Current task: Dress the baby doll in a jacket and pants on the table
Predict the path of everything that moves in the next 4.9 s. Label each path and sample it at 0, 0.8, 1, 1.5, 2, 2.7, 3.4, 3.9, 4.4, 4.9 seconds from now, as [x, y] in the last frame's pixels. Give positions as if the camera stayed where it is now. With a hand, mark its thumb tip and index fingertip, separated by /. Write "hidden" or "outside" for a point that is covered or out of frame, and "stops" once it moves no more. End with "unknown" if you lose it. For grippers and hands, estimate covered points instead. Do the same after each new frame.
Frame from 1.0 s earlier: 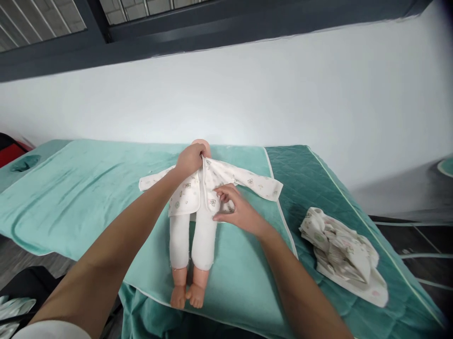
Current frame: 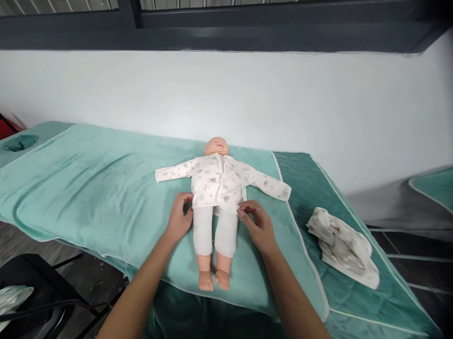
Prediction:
baby doll: [217, 198] [217, 198] [217, 198] [217, 198] [214, 196] [217, 197] [220, 188] stops
white patterned baby pants: [344, 246] [344, 246] [344, 246] [344, 246] [344, 246] [344, 246] [344, 246] [344, 246] [344, 246] [333, 234]
left hand: [192, 206]/[195, 199] [185, 211]/[187, 211] [183, 209]/[185, 204] [193, 175]/[196, 177] [195, 173]/[201, 171] [195, 174]/[201, 170] unknown
right hand: [242, 212]/[240, 210] [249, 217]/[247, 204] [248, 217]/[247, 204] [247, 192]/[246, 186] [221, 155]/[222, 156] [245, 194]/[243, 200] [243, 172]/[238, 168] [266, 173]/[264, 170] [298, 200]/[311, 197] [328, 251]/[348, 238]

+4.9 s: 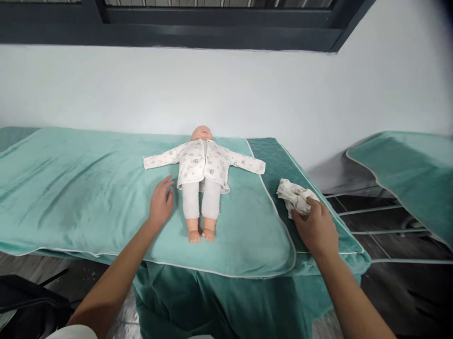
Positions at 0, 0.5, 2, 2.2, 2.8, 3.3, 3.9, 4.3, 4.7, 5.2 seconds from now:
white patterned baby jacket: [204, 162] [204, 162] [196, 158] [197, 158] [183, 157] stops
white patterned baby pants: [296, 198] [278, 202] [271, 208] stops
left hand: [175, 192]/[176, 184] [207, 236]/[213, 225] [180, 178]/[182, 175] [180, 178]/[182, 174] [175, 165]/[174, 178] unknown
right hand: [293, 210]/[306, 197] [281, 194]/[285, 189] [234, 176]/[234, 173] [229, 177]/[229, 170] [233, 171]/[235, 184] [239, 172]/[235, 179] [221, 182]/[229, 178] [228, 186]/[229, 184] [233, 190]/[238, 177] [224, 185]/[231, 174]

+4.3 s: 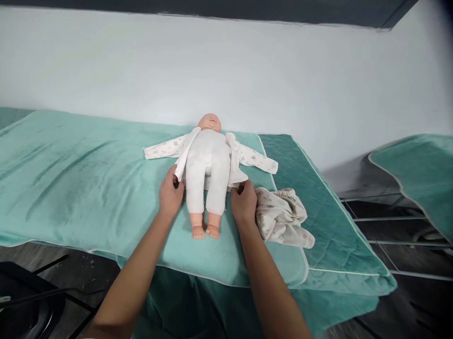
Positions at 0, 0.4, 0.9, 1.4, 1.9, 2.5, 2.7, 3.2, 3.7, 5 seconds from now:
white patterned baby pants: [282, 217] [282, 217] [282, 217] [282, 217] [282, 217] [276, 214] [277, 216] [308, 211] [254, 209] [211, 227]
left hand: [182, 181]/[177, 166] [179, 182]/[177, 168] [177, 179]/[177, 179] [178, 178]/[174, 175] [177, 180]/[174, 176] [183, 214]/[186, 211] [193, 219]/[198, 213] [294, 209]/[288, 153] [275, 152]/[225, 149] [230, 163]/[229, 165]
right hand: [235, 188]/[237, 185] [240, 192]/[247, 178] [230, 187]/[239, 173] [242, 185]/[239, 179] [240, 197]/[240, 183] [295, 213]/[291, 205] [291, 210]/[292, 209] [324, 174]/[304, 159] [289, 172]/[299, 173] [226, 206]/[218, 200]

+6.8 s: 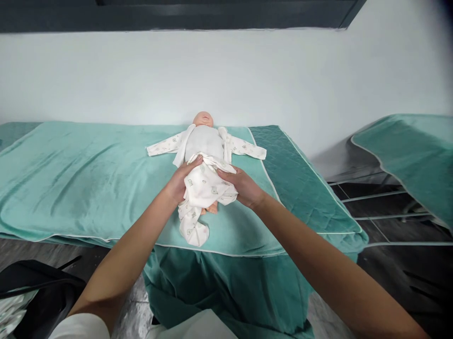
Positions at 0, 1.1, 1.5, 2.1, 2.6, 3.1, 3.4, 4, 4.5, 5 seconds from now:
baby doll: [204, 150] [204, 150] [204, 150] [210, 157] [211, 149] [204, 153] stops
white patterned baby pants: [204, 193] [203, 205] [208, 221] [212, 209] [211, 186] [206, 186] [200, 191] [200, 187] [207, 189] [204, 189]
left hand: [208, 156]/[214, 163] [217, 186]/[215, 185] [216, 200]/[212, 201] [220, 202]/[220, 195] [217, 171]/[217, 167] [207, 169]/[202, 168] [208, 163]/[202, 166] [203, 160]/[199, 164] [212, 175]/[210, 172] [205, 163]/[204, 166]
right hand: [218, 170]/[210, 166] [222, 189]/[215, 188] [216, 210]/[214, 201] [228, 192]/[229, 191] [230, 175]/[231, 176] [224, 176]/[225, 169] [200, 178]/[204, 174] [201, 175]/[205, 172] [209, 164]/[214, 165] [205, 171]/[205, 168]

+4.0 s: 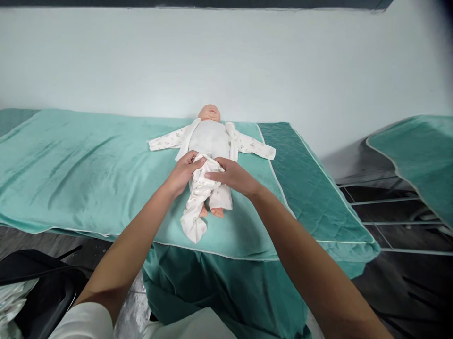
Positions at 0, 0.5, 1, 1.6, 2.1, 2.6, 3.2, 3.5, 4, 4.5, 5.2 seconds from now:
white patterned baby pants: [204, 188] [211, 190] [208, 190] [203, 191] [214, 198] [219, 210] [210, 213] [208, 212] [203, 197] [203, 197] [206, 191]
left hand: [209, 159]/[203, 163] [218, 176]/[215, 172] [211, 162]/[209, 165] [208, 161]/[207, 164] [210, 180]/[210, 183] [206, 219]/[208, 218] [191, 207]/[192, 213] [187, 202]/[187, 199] [182, 176]/[182, 172] [192, 194]/[188, 204] [187, 173]/[183, 180]
right hand: [206, 175]/[209, 172] [214, 163]/[220, 164] [210, 171]/[210, 167] [204, 181]/[202, 176] [212, 180]/[210, 177] [209, 188]/[207, 190] [206, 197]/[207, 197] [204, 199]/[205, 197] [205, 184]/[203, 184] [204, 183]/[204, 180] [207, 180]/[205, 181]

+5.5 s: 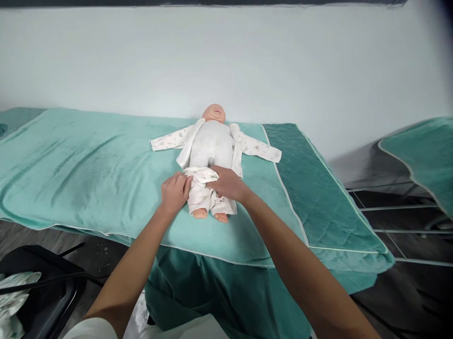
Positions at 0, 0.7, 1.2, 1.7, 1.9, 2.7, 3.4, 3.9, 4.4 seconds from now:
left hand: [190, 178]/[187, 184] [176, 152]/[177, 154] [190, 139]/[190, 141] [178, 140]/[173, 144] [171, 146]/[165, 146] [162, 162]/[160, 151] [174, 158]/[175, 156] [185, 164]/[188, 164] [197, 176]/[196, 176]
right hand: [208, 183]/[209, 182] [236, 150]/[238, 149] [236, 151]/[238, 153] [234, 152]/[235, 158] [236, 155]/[238, 159] [269, 165]/[273, 157] [233, 164]/[231, 167] [232, 165]/[232, 170] [219, 180]/[223, 181]

